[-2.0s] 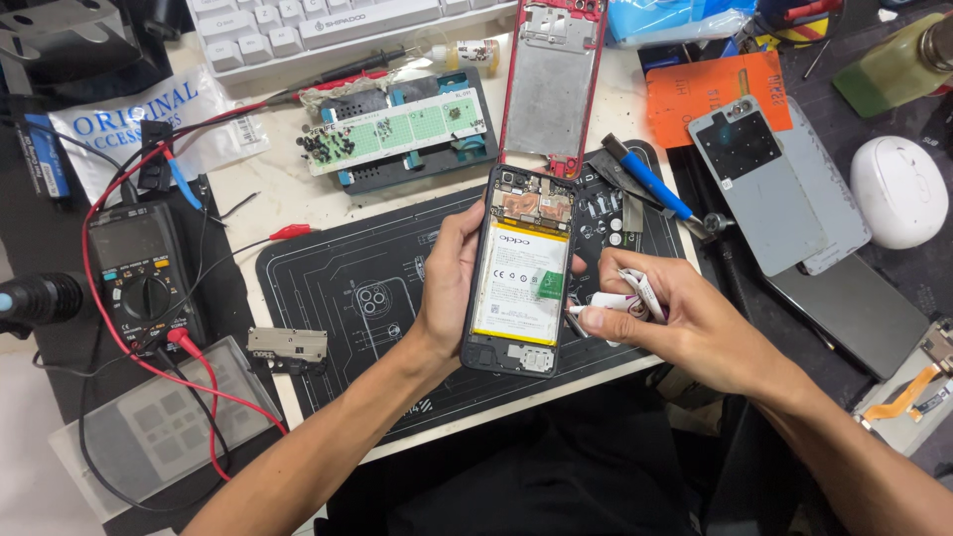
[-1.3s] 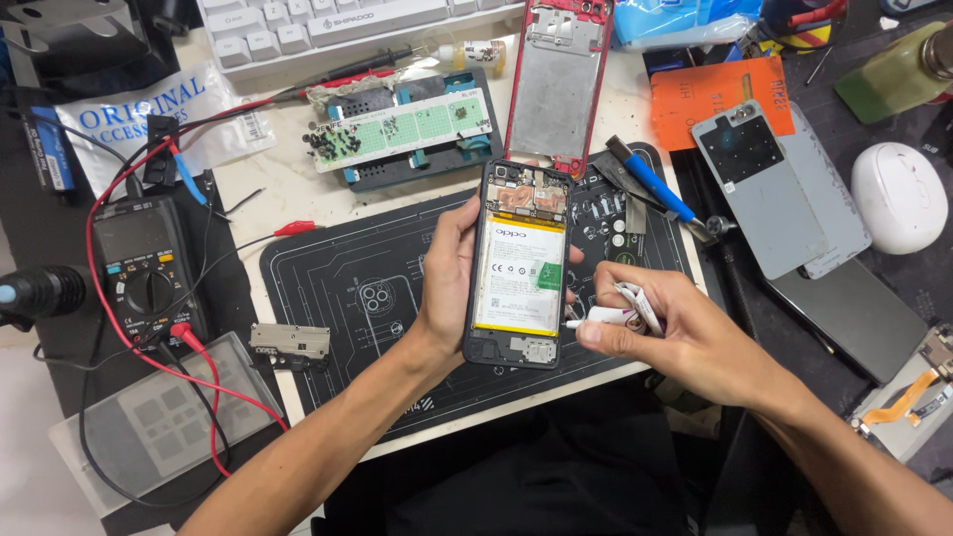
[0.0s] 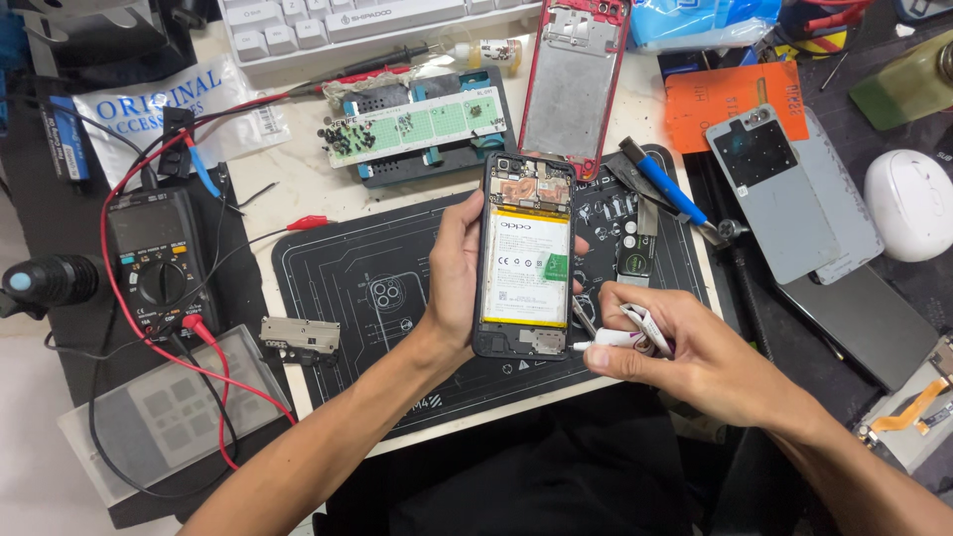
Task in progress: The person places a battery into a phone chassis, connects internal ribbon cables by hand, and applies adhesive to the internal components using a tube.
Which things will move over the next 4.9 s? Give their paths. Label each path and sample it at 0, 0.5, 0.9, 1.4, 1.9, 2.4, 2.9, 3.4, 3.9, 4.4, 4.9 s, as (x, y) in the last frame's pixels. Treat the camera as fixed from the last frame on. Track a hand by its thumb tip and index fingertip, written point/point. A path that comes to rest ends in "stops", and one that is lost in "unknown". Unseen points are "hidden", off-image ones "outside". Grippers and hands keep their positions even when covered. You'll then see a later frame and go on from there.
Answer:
white crumpled adhesive tube: (627, 337) (620, 345) (613, 347) (600, 346) (593, 347) (591, 341) (589, 334) (582, 339) (587, 347) (592, 344) (583, 350)
left hand: (476, 189)/(561, 198) (469, 191)/(555, 200) (471, 197)/(552, 204) (472, 197)/(547, 197) (480, 200)/(558, 202) (484, 202)/(534, 173) (494, 202)/(538, 171) (492, 201)/(534, 169) (485, 198)/(543, 183) (484, 197)/(540, 167) (489, 204)/(530, 164)
right hand: (585, 361)/(636, 350) (579, 368)/(634, 358) (572, 372)/(612, 362) (559, 369)/(614, 359) (551, 372)/(599, 362) unknown

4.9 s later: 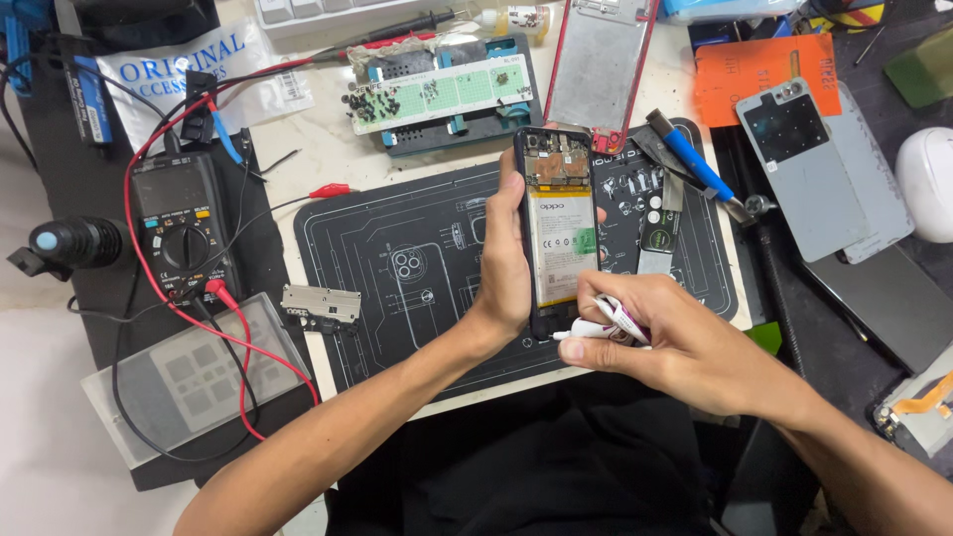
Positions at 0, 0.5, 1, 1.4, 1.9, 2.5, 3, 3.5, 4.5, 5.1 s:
opened black Oppo phone with battery: (561, 235) (563, 239) (571, 245) (575, 246) (579, 248) (586, 251) (591, 256) (599, 261) (610, 274) (612, 280)
white crumpled adhesive tube: (605, 328) (600, 326) (603, 319) (603, 310) (611, 301) (619, 289) (627, 281) (631, 275) (654, 258) (659, 247)
left hand: (510, 178)/(552, 139) (511, 182)/(560, 145) (520, 189)/(568, 165) (525, 191)/(573, 169) (530, 192)/(575, 163) (540, 199)/(587, 174) (545, 200)/(592, 174) (555, 208)/(596, 168) (571, 215)/(621, 172) (579, 221)/(630, 170)
right hand: (565, 348)/(611, 339) (557, 347)/(607, 339) (561, 342)/(609, 335) (562, 333)/(615, 331) (571, 322)/(625, 319) (578, 311)/(617, 309) (588, 302)/(605, 297) (591, 295)/(597, 293) (610, 275)/(627, 282) (619, 262)/(665, 271)

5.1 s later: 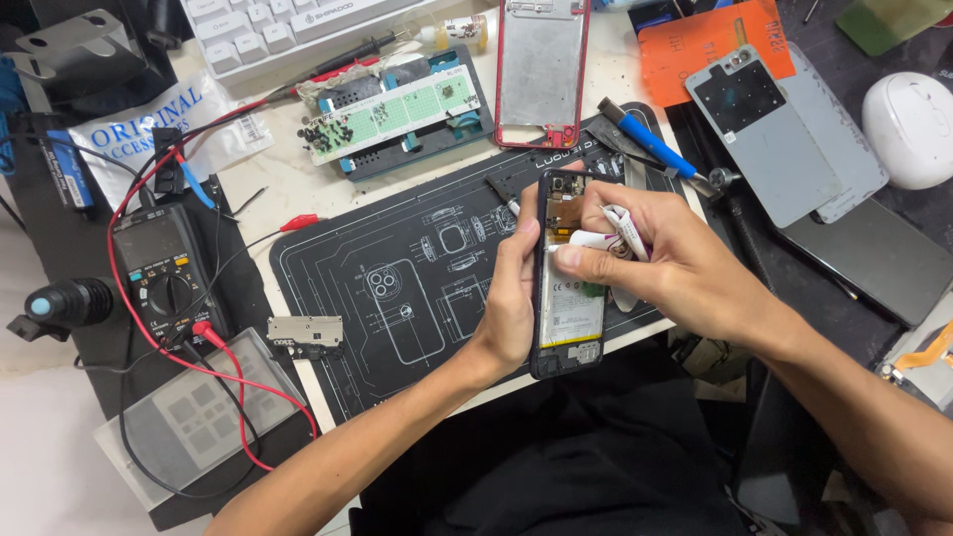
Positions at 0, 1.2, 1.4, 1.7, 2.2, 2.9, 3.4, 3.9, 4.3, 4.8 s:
opened black Oppo phone with battery: (570, 275) (583, 280) (584, 280) (590, 284) (592, 287) (558, 268) (520, 254) (490, 213) (510, 218) (514, 210)
white crumpled adhesive tube: (603, 238) (629, 214) (633, 209) (645, 200) (651, 194) (819, 60) (677, 149) (590, 220) stops
gray phone back cover with black patch: (764, 136) (764, 136) (764, 136) (764, 136) (764, 136) (764, 136) (764, 136) (764, 136) (762, 138) (863, 33)
left hand: (528, 223)/(573, 167) (542, 228)/(594, 186) (546, 228)/(598, 186) (552, 229)/(608, 197) (554, 234)/(611, 196) (509, 203)/(601, 202) (461, 185)/(568, 184) (425, 162)/(522, 147) (445, 169)/(545, 155) (449, 165)/(547, 151)
right hand: (566, 258)/(613, 260) (586, 232)/(631, 238) (588, 226)/(633, 236) (595, 213)/(641, 224) (606, 207)/(650, 218) (773, 59)/(800, 70) (691, 172)/(685, 154) (644, 239)/(666, 159) (732, 167)/(820, 75) (889, 41)/(864, 16)

